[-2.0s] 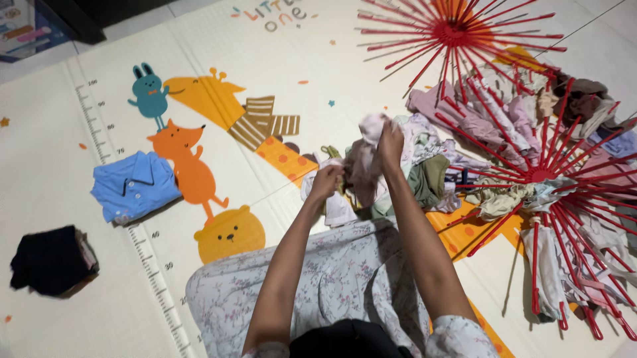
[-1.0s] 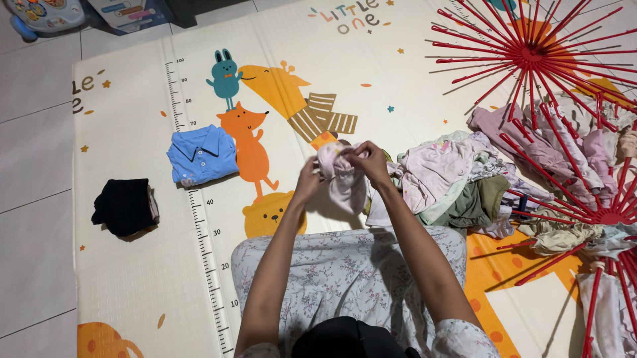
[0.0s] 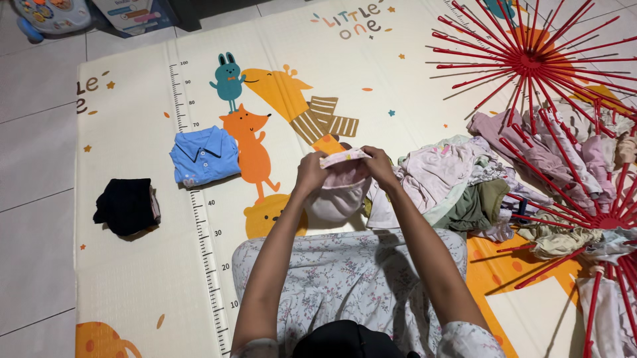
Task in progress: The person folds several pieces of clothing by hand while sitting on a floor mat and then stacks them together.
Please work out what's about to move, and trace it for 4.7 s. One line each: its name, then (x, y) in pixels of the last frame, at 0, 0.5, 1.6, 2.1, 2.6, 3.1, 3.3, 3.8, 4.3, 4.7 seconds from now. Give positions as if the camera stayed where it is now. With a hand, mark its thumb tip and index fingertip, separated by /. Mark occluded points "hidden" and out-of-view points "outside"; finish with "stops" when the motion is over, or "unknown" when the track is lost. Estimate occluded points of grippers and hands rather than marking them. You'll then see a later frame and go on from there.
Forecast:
pink patterned baby shorts: (340, 187) (351, 176) (340, 160) (337, 140) (342, 159) (327, 162) (343, 157) (354, 158) (330, 150) (342, 140)
left hand: (330, 168)/(327, 158) (340, 161)/(353, 166) (316, 178)/(319, 169) (296, 156)/(314, 158) (267, 146)/(296, 142) (287, 139)/(329, 135) (316, 137)/(359, 143) (337, 155)/(338, 156) (294, 128)/(298, 129) (304, 116)/(306, 121)
right hand: (363, 160)/(355, 156) (363, 155)/(351, 155) (386, 128)/(374, 134) (348, 154)/(377, 119) (401, 125)/(406, 115) (374, 145)/(377, 140) (346, 166)/(342, 159) (347, 147)/(338, 147) (385, 121)/(380, 133) (397, 114)/(383, 123)

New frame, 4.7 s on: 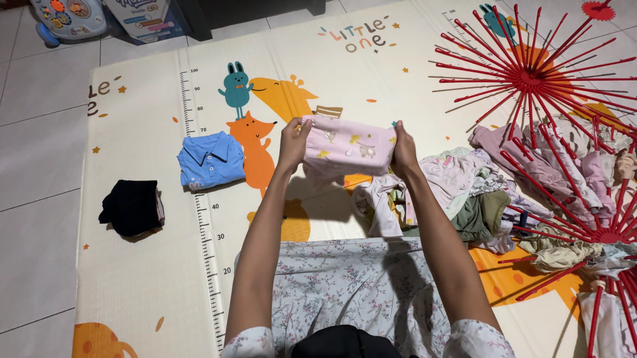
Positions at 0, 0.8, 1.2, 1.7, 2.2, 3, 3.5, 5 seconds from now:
pink patterned baby shorts: (346, 147) (328, 148) (341, 172) (335, 162) (341, 166) (342, 152) (343, 142) (355, 157)
left hand: (310, 122)/(312, 127) (339, 131)/(348, 139) (321, 159)/(321, 152) (307, 148)/(307, 144) (308, 144)/(311, 137) (317, 139)/(316, 134) (364, 170)/(358, 155) (320, 158)/(329, 174)
right hand: (400, 123)/(387, 132) (350, 140)/(357, 130) (373, 145)/(372, 142) (360, 146)/(366, 144) (367, 150)/(378, 143) (367, 145)/(351, 132) (351, 139)/(354, 123) (369, 139)/(366, 137)

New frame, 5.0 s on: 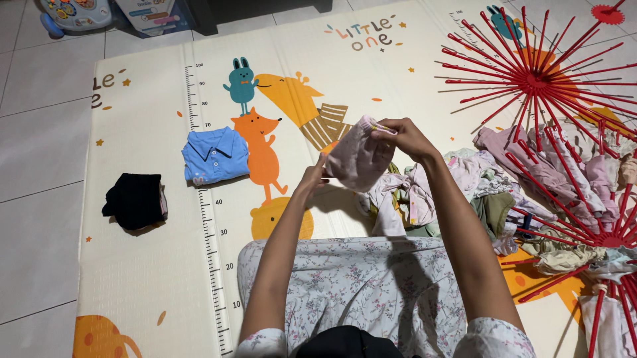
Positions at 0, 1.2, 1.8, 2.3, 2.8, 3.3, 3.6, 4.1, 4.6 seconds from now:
pink patterned baby shorts: (358, 155) (360, 162) (338, 137) (336, 166) (334, 173) (337, 162) (338, 164) (336, 159) (328, 172)
left hand: (323, 155)/(331, 172) (349, 160)/(342, 138) (323, 147)/(328, 139) (323, 173)/(322, 170) (322, 154)/(315, 155) (330, 149)/(328, 140) (337, 165)/(330, 147) (328, 205)/(338, 188) (331, 184)/(326, 184)
right hand: (374, 137)/(370, 135) (359, 153)/(354, 139) (350, 152)/(352, 141) (347, 177)/(349, 177) (347, 155)/(355, 158) (353, 146)/(357, 142) (340, 167)/(350, 150) (339, 196)/(345, 189) (344, 195)/(343, 183)

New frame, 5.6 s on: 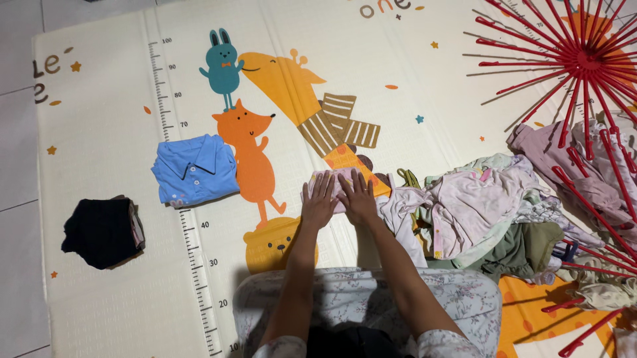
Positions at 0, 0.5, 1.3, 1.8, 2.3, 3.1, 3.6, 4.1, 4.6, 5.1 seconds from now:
pink patterned baby shorts: (336, 190) (326, 204) (235, 223) (240, 226) stops
pink baby shirt with bright pink collar: (475, 204) (475, 204) (475, 204) (475, 204) (475, 204) (473, 195) (388, 174) (337, 218) (353, 233) (379, 214)
left hand: (337, 198)/(331, 176) (314, 206)/(301, 200) (252, 234)/(244, 219) (287, 217)/(283, 209) (373, 219)/(369, 209) (393, 215)/(392, 209) (367, 167)/(355, 159) (341, 181)/(341, 173) (358, 192)/(347, 189) (334, 171)/(333, 155)
right hand: (339, 196)/(341, 176) (340, 200)/(347, 194) (268, 238)/(259, 223) (313, 220)/(309, 201) (394, 208)/(395, 191) (440, 194)/(444, 198) (422, 161)/(411, 161) (366, 188)/(365, 174) (369, 169)/(364, 176) (386, 169)/(391, 162)

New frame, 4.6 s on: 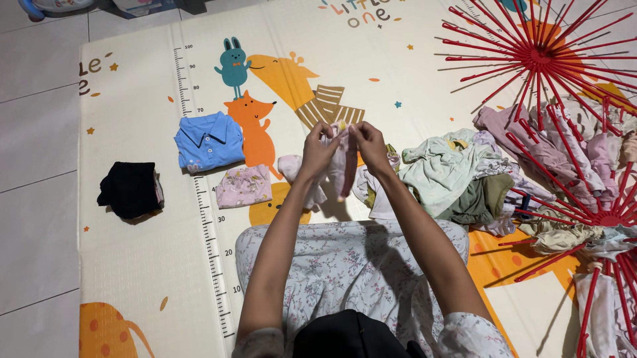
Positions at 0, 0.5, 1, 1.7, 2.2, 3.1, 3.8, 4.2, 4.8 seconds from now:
pink baby shirt with bright pink collar: (333, 164) (356, 151) (349, 163) (346, 165) (343, 170) (336, 171) (343, 144) (350, 159) (331, 155)
left hand: (341, 139)/(332, 136) (323, 128)/(323, 116) (331, 160)/(331, 150) (320, 161)/(324, 161) (335, 169)/(329, 160) (338, 154)/(343, 143) (290, 162)/(302, 156) (304, 172)/(312, 166) (322, 139)/(333, 141)
right hand: (352, 127)/(348, 133) (363, 121)/(368, 118) (375, 137)/(369, 141) (364, 154)/(359, 145) (365, 153)/(355, 153) (350, 145)/(347, 148) (396, 115)/(395, 99) (405, 132)/(406, 115) (351, 156)/(344, 161)

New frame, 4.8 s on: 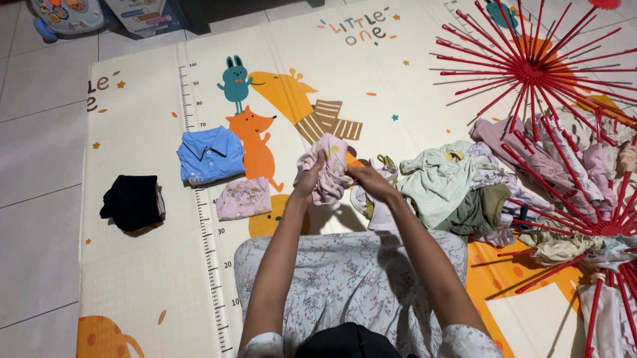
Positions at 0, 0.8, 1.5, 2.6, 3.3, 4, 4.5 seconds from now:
pink baby shirt with bright pink collar: (328, 169) (339, 179) (348, 177) (354, 157) (351, 160) (338, 174) (341, 171)
left hand: (320, 153)/(332, 154) (311, 183)/(296, 184) (355, 162)/(354, 153) (327, 150)/(326, 152) (316, 148)/(315, 136) (347, 140)/(344, 137) (355, 144)/(352, 137)
right hand: (350, 169)/(344, 174) (364, 150)/(365, 132) (355, 156)/(352, 136) (373, 146)/(373, 122) (373, 147)/(379, 121) (364, 160)/(373, 142) (348, 165)/(355, 137)

